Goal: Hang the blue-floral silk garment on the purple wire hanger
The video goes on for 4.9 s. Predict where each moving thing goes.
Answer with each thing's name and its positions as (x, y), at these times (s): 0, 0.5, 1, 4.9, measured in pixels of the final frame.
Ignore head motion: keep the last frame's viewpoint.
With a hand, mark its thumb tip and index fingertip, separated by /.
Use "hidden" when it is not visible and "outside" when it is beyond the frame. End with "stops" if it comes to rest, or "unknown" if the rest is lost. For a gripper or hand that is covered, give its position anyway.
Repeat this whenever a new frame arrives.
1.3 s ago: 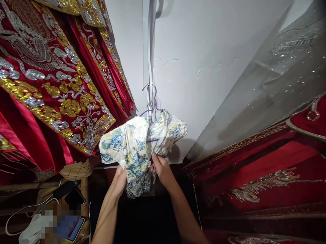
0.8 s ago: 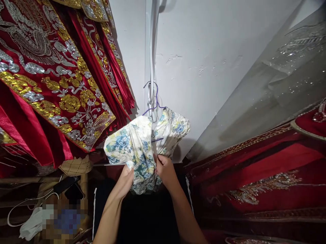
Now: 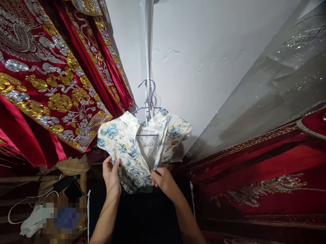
blue-floral silk garment: (143, 149) (151, 143) (149, 145) (138, 163)
left hand: (117, 160)/(110, 156) (147, 175)/(147, 171) (149, 174)/(150, 177) (114, 164)/(110, 166)
right hand: (151, 173)/(152, 181) (147, 170)/(147, 180) (154, 137)/(152, 145) (158, 130)/(154, 118)

